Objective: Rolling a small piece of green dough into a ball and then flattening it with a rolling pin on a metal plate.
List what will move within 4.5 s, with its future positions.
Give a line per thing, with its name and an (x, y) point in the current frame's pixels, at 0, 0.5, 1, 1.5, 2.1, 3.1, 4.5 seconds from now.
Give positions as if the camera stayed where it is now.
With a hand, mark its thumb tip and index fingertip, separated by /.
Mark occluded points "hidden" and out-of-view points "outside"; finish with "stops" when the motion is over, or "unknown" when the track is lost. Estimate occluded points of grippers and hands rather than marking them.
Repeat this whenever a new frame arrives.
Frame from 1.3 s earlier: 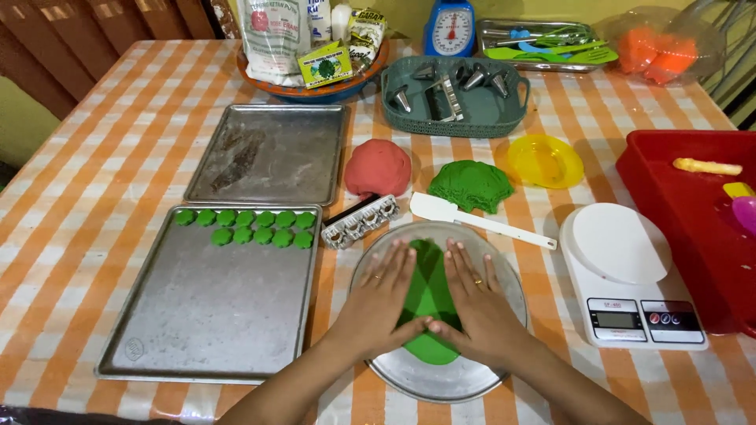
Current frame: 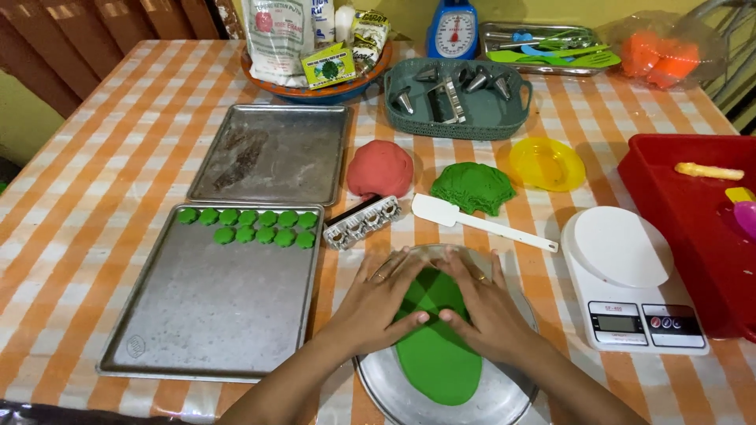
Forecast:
flattened green dough: (436, 335) (436, 335) (440, 335) (435, 337) (448, 323) (448, 343) (442, 320)
round metal plate: (445, 340) (446, 339) (449, 338) (448, 339) (453, 327) (446, 336) (440, 322)
left hand: (431, 317)/(427, 259) (426, 309)/(420, 263) (436, 331)/(423, 276) (406, 310)/(423, 262) (377, 279)/(380, 261) (395, 290)/(392, 272) (382, 268)/(382, 246)
right hand: (441, 316)/(449, 248) (437, 320)/(436, 254) (441, 309)/(453, 253) (427, 346)/(448, 264) (421, 348)/(411, 278) (411, 397)/(387, 323) (393, 320)/(396, 266)

